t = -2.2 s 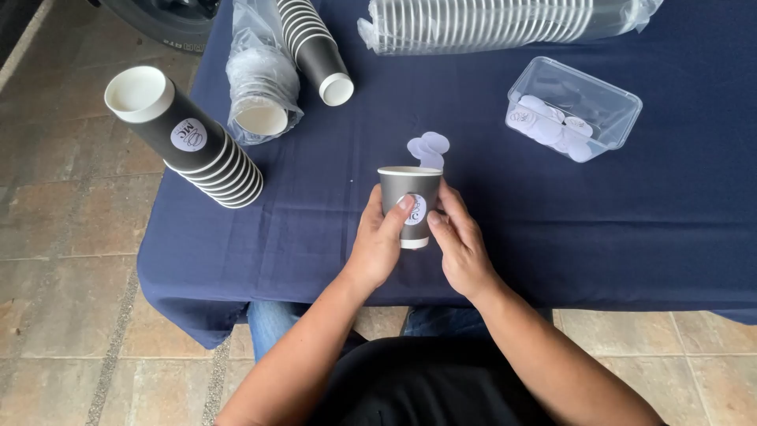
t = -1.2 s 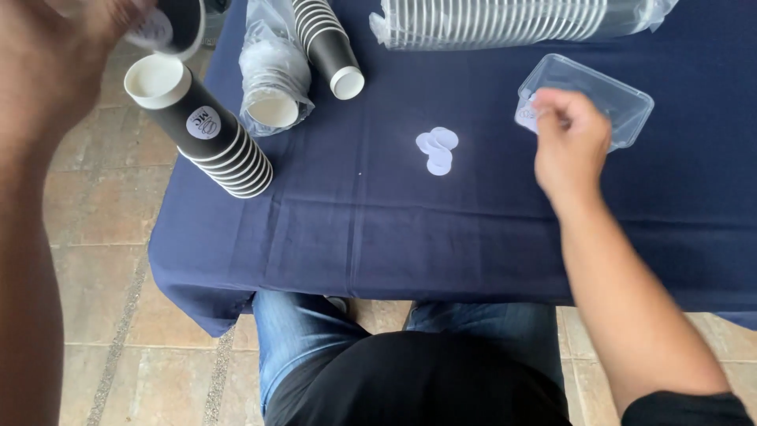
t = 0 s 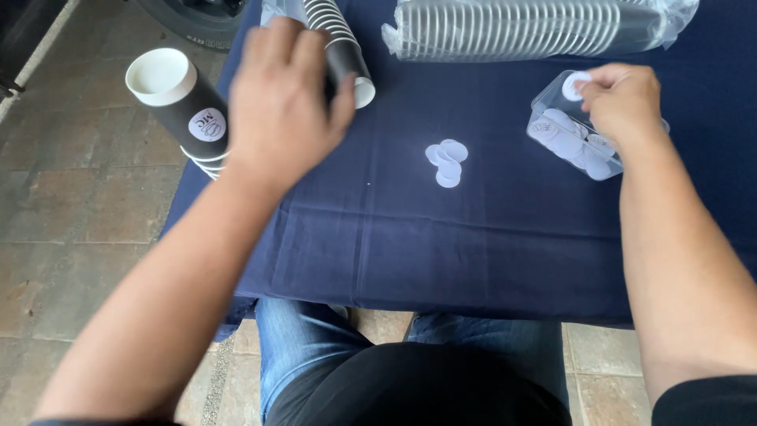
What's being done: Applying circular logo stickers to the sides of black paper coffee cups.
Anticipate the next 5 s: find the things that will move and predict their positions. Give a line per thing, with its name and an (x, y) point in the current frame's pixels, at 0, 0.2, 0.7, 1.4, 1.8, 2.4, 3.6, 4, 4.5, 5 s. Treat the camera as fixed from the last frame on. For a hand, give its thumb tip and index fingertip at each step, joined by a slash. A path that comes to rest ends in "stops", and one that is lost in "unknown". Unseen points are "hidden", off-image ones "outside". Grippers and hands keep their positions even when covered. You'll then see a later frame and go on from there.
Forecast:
plain black paper cup: (351, 71) (353, 71) (355, 72) (365, 104) (374, 134) (392, 149) (368, 127) (377, 142) stops
round logo sticker: (576, 86) (526, 110) (469, 159) (469, 162) (472, 160) (473, 156) (474, 152) (468, 171) (455, 183) (456, 175)
short stack of plain black cups: (328, 21) (328, 21) (334, 29) (351, 36) (359, 46) (353, 56) stops
left hand: (349, 74)/(316, 50) (394, 70)/(361, 42) (371, 90)/(331, 61) (377, 84)/(342, 70) (386, 136)/(344, 78) (403, 170)/(358, 109) (437, 125)/(432, 113) (448, 177)/(452, 179) (441, 188)/(447, 190) (447, 186)/(452, 183)
right hand: (576, 85)/(574, 82) (529, 110)/(534, 97) (469, 158)/(471, 153) (471, 160)/(473, 156) (476, 158)/(476, 152) (479, 157)/(478, 150) (482, 152)/(483, 146) (475, 172)/(481, 167) (456, 189)/(458, 178) (452, 188)/(456, 175)

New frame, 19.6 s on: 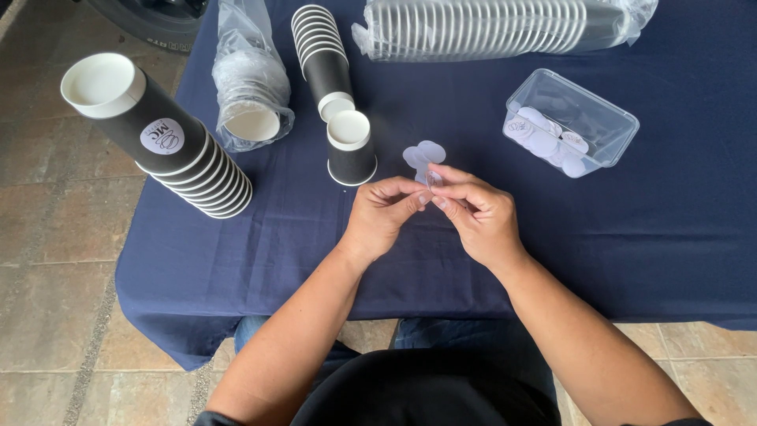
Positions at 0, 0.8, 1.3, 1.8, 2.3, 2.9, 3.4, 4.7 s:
round logo sticker: (433, 180) (433, 180) (433, 180) (432, 179) (433, 180) (437, 181) (440, 191) (441, 200)

